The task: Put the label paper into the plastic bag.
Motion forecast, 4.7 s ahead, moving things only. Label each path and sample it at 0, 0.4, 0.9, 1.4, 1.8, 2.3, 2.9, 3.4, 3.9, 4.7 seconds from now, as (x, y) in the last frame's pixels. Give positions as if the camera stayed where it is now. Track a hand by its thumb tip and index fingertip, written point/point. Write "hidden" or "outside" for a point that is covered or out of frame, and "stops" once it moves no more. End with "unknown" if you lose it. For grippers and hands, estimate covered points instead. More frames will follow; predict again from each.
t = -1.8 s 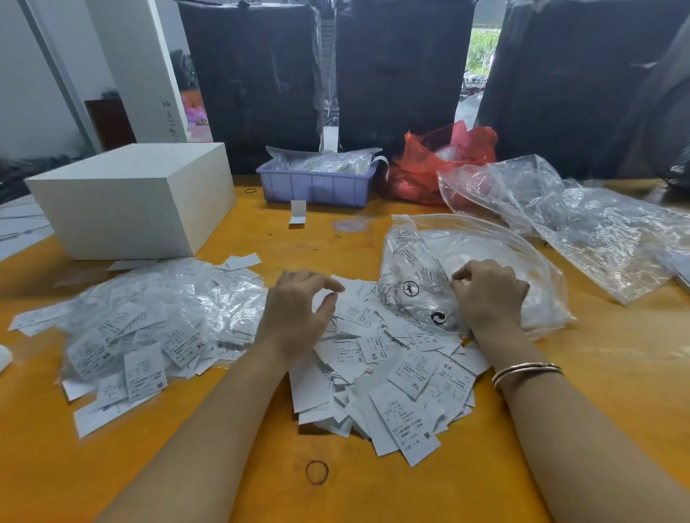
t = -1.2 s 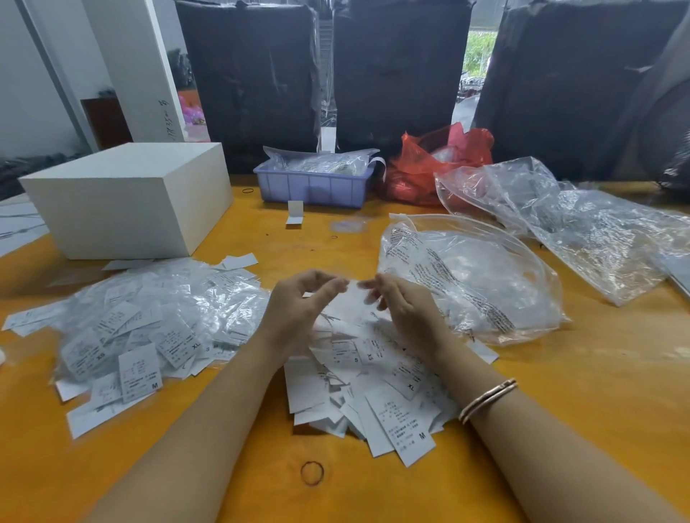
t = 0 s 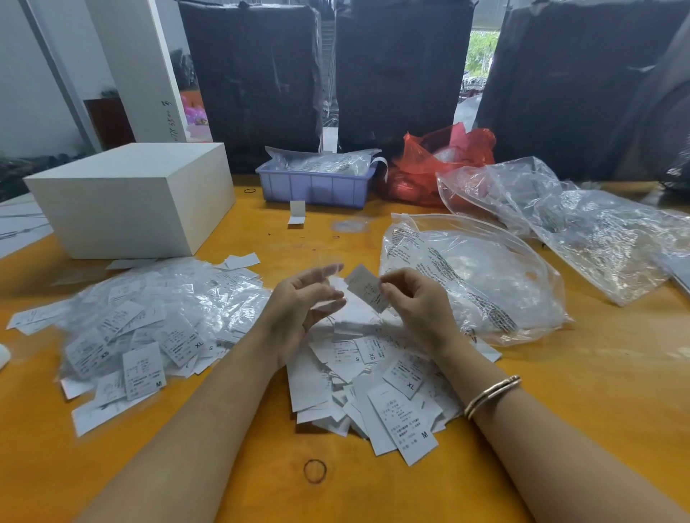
white printed paper label: (368, 288) (394, 257) (366, 292) (391, 305) (388, 288) (381, 298) (366, 288) (324, 292) hidden hidden
small clear plastic bag: (335, 280) (350, 284) (347, 286) (355, 292) (358, 297) (362, 295) (364, 288) (324, 292) hidden hidden
left hand: (335, 289)/(346, 268) (349, 287)/(348, 286) (346, 285)/(345, 287) (351, 292)/(348, 289) (357, 302)/(354, 297) (358, 299)/(354, 296) (352, 287)/(353, 286) (328, 274)/(328, 275) (279, 284)/(278, 275) (353, 283)/(354, 261)
right hand: (382, 286)/(376, 284) (388, 271)/(391, 261) (366, 296)/(371, 308) (390, 292)/(388, 293) (391, 278)/(386, 272) (382, 285)/(376, 280) (389, 278)/(390, 250) (440, 254)/(430, 238) (462, 281)/(455, 287) (370, 299)/(370, 275)

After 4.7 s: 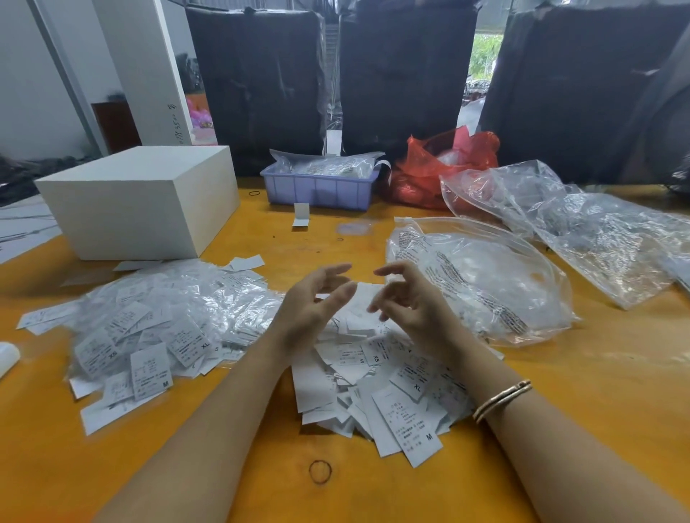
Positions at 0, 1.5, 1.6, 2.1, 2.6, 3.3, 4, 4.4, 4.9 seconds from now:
white printed paper label: hidden (383, 290) (389, 284) (396, 284) (383, 296) (396, 263) (397, 265) (385, 269) (384, 272)
small clear plastic bag: hidden (350, 284) (352, 287) (357, 292) (365, 298) (357, 289) (354, 284) stops
left hand: (357, 285)/(358, 264) (347, 288)/(342, 278) (348, 292)/(345, 283) (351, 296)/(348, 288) (355, 303)/(355, 292) (354, 286)/(360, 283) (354, 286)/(351, 280) stops
right hand: (374, 301)/(374, 277) (371, 299)/(372, 299) (374, 292)/(370, 292) (380, 293)/(385, 294) (369, 306)/(370, 300) (402, 266)/(403, 267) (405, 265)/(398, 263) (393, 272)/(390, 266) (393, 279)/(391, 268)

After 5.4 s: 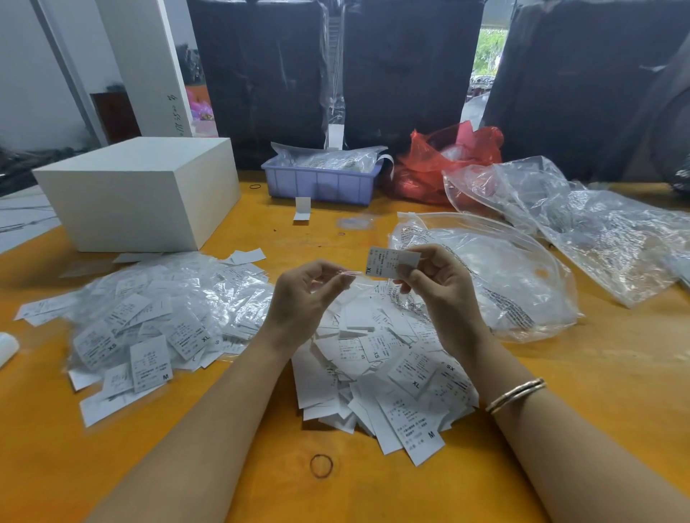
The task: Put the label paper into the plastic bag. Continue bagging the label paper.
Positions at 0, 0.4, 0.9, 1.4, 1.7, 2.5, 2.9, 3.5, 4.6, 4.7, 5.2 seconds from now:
white printed paper label: (392, 264) (395, 265) (392, 268) (386, 280) (365, 298) hidden hidden hidden hidden hidden hidden
small clear plastic bag: (358, 275) (360, 275) (363, 280) (367, 282) (363, 298) hidden hidden hidden hidden hidden hidden
left hand: (352, 276)/(355, 273) (354, 276)/(354, 273) (358, 280)/(360, 279) (355, 281)/(355, 274) (365, 298)/(362, 283) (309, 271)/(306, 256) (311, 285)/(307, 267) (338, 278)/(344, 267) (348, 279)/(346, 258) (343, 275)/(340, 255) (346, 283)/(346, 266)
right hand: (401, 270)/(401, 260) (403, 268)/(403, 260) (398, 267)/(400, 268) (394, 279)/(393, 274) (373, 296)/(360, 272) (480, 279)/(476, 290) (468, 275)/(469, 279) (457, 256)/(452, 258) (380, 287)/(382, 288) (390, 284)/(387, 282) (382, 284)/(387, 261)

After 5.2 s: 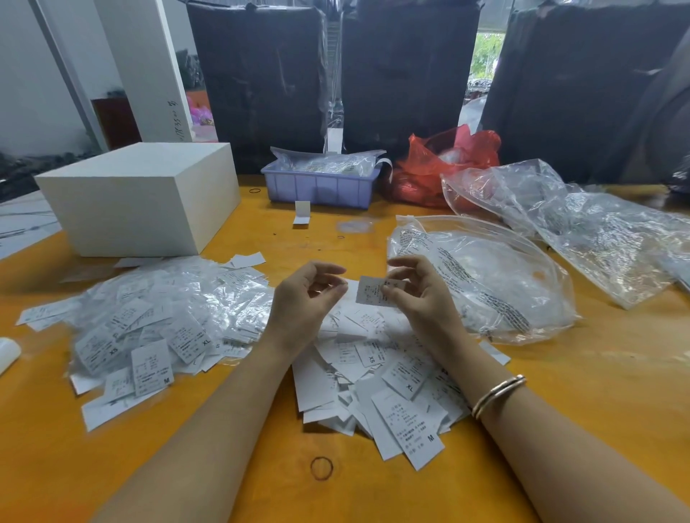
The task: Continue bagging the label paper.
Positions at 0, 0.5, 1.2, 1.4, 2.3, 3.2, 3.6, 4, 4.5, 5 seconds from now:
white printed paper label: (379, 291) (385, 266) (376, 282) (367, 297) (385, 279) (361, 298) (351, 308) hidden hidden hidden
small clear plastic bag: (348, 286) (354, 285) (353, 285) (361, 296) (358, 291) (360, 298) (351, 308) hidden hidden hidden
left hand: (346, 286)/(345, 270) (355, 286)/(351, 267) (350, 280)/(347, 264) (358, 293)/(358, 278) (354, 296)/(356, 269) (354, 296)/(357, 274) (357, 297)/(361, 275) (310, 271)/(315, 259) (282, 287)/(282, 268) (353, 281)/(357, 263)
right hand: (381, 287)/(386, 264) (383, 271)/(383, 265) (376, 294)/(370, 281) (369, 306)/(365, 301) (392, 284)/(384, 281) (374, 294)/(357, 268) (354, 330)/(348, 267) (459, 244)/(451, 234) (464, 280)/(462, 284) (401, 278)/(410, 268)

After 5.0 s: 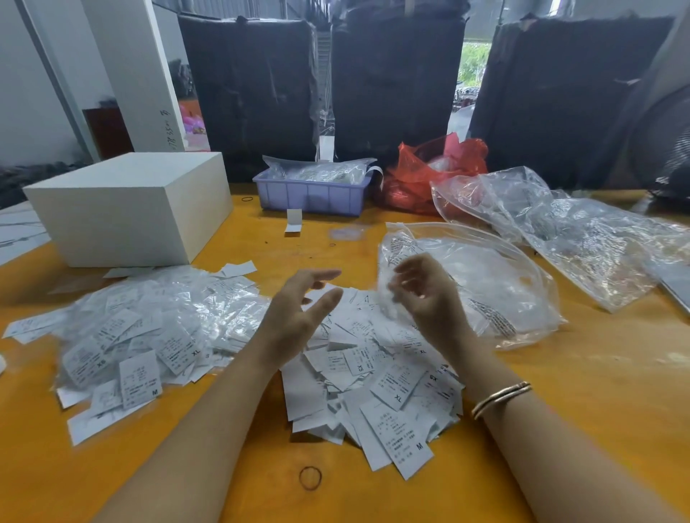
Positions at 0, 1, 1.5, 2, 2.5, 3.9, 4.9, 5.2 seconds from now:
white printed paper label: hidden (349, 317) (373, 309) (359, 304) (368, 290) (381, 274) (385, 274) (377, 278)
left hand: (342, 289)/(345, 271) (324, 287)/(317, 268) (327, 286)/(320, 264) (338, 300)/(339, 272) (344, 287)/(348, 295) stops
right hand: (390, 285)/(398, 276) (351, 323)/(365, 318) (380, 294)/(372, 288) (355, 294)/(347, 293) (369, 294)/(358, 284) (376, 274)/(372, 273) (382, 272)/(376, 275) (374, 275)/(369, 278)

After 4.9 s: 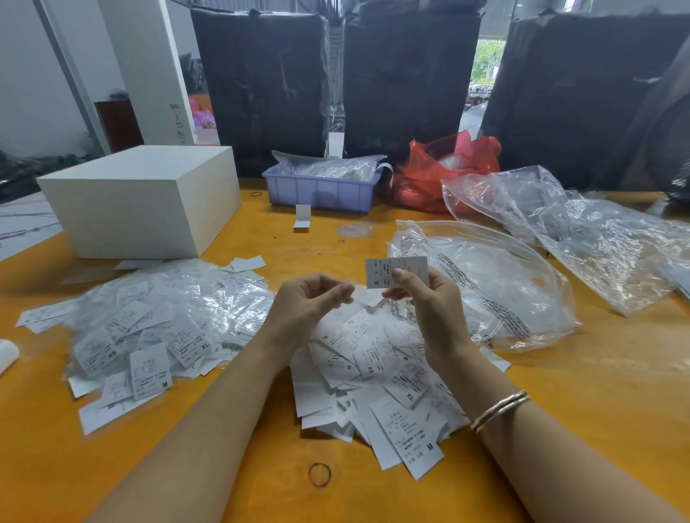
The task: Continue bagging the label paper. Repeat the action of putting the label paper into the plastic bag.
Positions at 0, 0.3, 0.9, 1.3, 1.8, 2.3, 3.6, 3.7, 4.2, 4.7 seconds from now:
white printed paper label: (397, 272) (389, 276) (387, 276) (396, 271) (382, 283) (401, 267) (398, 269) (396, 269) (390, 279) (385, 285)
right hand: (394, 269)/(388, 273) (386, 273)/(381, 275) (385, 273)/(378, 278) (393, 269)/(386, 272) (379, 282)/(374, 285) (398, 267)/(398, 264) (394, 271)/(399, 266) (393, 271)/(397, 267) (386, 280)/(387, 275) (381, 287)/(382, 280)

